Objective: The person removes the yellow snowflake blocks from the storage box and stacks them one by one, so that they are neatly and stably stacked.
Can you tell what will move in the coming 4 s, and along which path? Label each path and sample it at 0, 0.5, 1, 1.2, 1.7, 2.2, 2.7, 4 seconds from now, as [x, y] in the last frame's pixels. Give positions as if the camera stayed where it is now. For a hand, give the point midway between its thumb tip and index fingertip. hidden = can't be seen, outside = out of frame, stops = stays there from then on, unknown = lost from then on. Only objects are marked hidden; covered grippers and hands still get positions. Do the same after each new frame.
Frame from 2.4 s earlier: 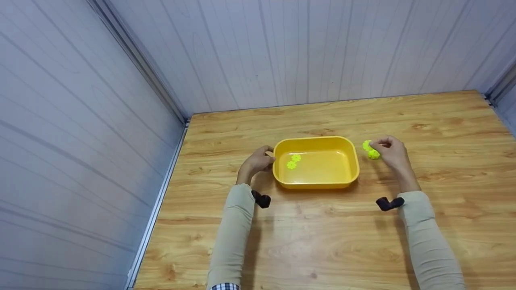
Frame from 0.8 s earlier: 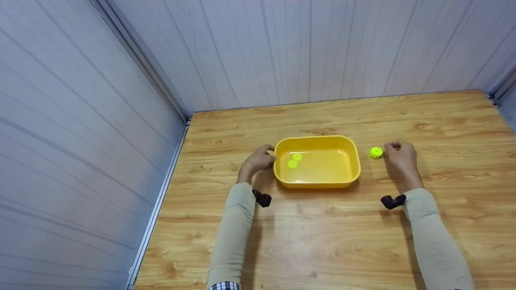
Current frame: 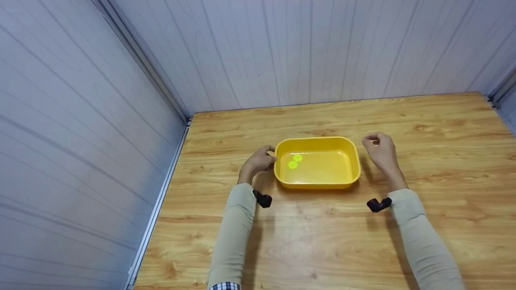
yellow snowflake block: [293, 165] [293, 165] [293, 165] [293, 165] [293, 165] [293, 165] [293, 166] [304, 161]
right hand: [362, 137] [338, 137] [314, 146] [307, 150] [298, 155] [294, 161] [291, 164] [304, 157]

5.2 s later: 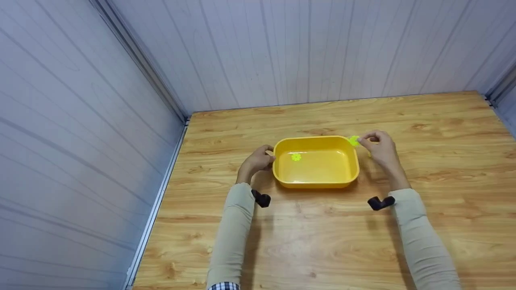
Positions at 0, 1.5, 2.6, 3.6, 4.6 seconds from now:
yellow snowflake block: [354, 141] [374, 150] hidden [374, 151] [374, 151]
right hand: [358, 137] [379, 147] [355, 134] [310, 147] [293, 156]

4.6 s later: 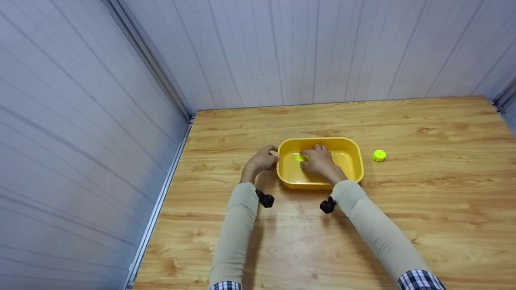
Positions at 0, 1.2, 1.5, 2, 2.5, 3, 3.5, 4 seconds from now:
yellow snowflake block: [300, 158] [302, 167] [303, 168] [310, 159] [328, 147] [361, 142] [380, 149] [381, 151]
right hand: [297, 157] [301, 164] [301, 163] [309, 155] [331, 145] [364, 140] [382, 148] [384, 150]

